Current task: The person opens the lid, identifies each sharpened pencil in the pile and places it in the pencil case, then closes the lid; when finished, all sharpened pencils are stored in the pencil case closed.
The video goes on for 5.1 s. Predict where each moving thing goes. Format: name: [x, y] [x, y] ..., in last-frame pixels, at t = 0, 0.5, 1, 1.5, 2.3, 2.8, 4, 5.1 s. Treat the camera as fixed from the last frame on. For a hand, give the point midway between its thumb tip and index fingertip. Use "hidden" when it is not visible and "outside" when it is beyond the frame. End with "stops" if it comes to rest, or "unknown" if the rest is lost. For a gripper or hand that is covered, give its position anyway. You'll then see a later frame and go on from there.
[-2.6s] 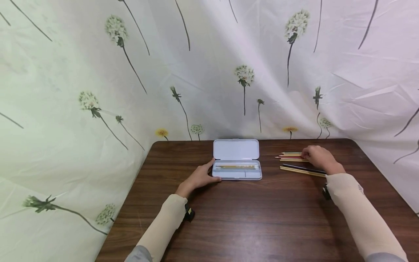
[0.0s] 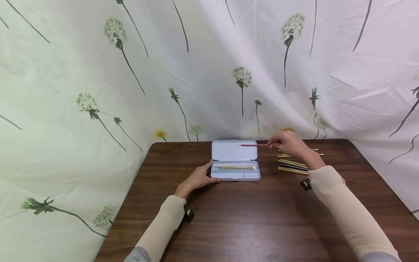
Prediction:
red pencil: [257, 146] [240, 150] [232, 158] [233, 160] [234, 165] stops
right hand: [261, 145] [244, 148] [235, 156] [235, 160] [235, 165] [235, 165] [276, 145] [298, 154]

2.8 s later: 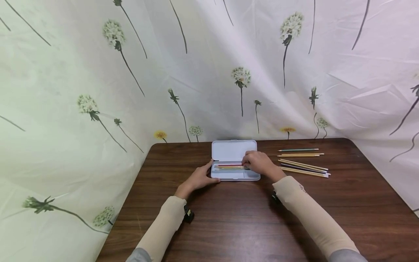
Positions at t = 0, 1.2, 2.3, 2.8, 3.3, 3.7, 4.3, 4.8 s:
yellow pencil: [299, 154] [299, 154] [299, 154] [298, 154] [299, 155] [298, 155] [293, 152] [275, 145]
right hand: [235, 165] [275, 144] [298, 154] [298, 156] [298, 158] [298, 159] [294, 153] [276, 145]

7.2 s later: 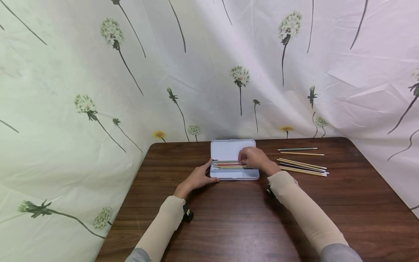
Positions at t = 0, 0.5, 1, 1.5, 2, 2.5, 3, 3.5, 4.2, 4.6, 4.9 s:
green pencil: [297, 149] [297, 149] [297, 149] [297, 149] [297, 149] [296, 149] [297, 151] [298, 152] [298, 151] [292, 145] [287, 143]
right hand: [232, 162] [234, 159] [251, 143] [275, 137] [293, 142] [299, 149] [301, 153] [303, 153] [302, 154] [296, 149] [288, 145]

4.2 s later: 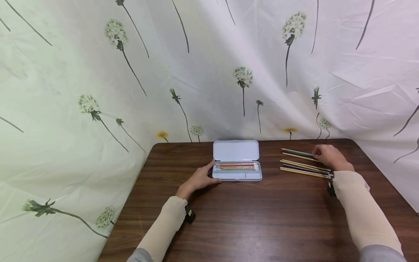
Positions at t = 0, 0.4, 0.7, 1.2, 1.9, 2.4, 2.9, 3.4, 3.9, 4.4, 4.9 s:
green pencil: [301, 153] [296, 147] [291, 144] [270, 141] [245, 149] [238, 159] [236, 166] stops
right hand: [305, 156] [299, 150] [291, 147] [274, 143] [251, 148] [242, 157] [239, 165] [238, 168] [239, 153] [238, 143] [237, 144]

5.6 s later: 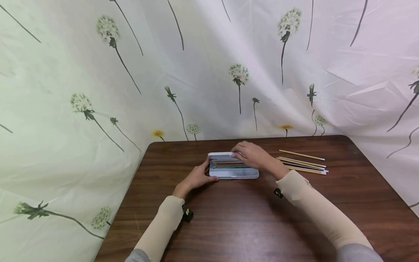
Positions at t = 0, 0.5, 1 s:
right hand: [223, 155] [220, 173] [221, 176]

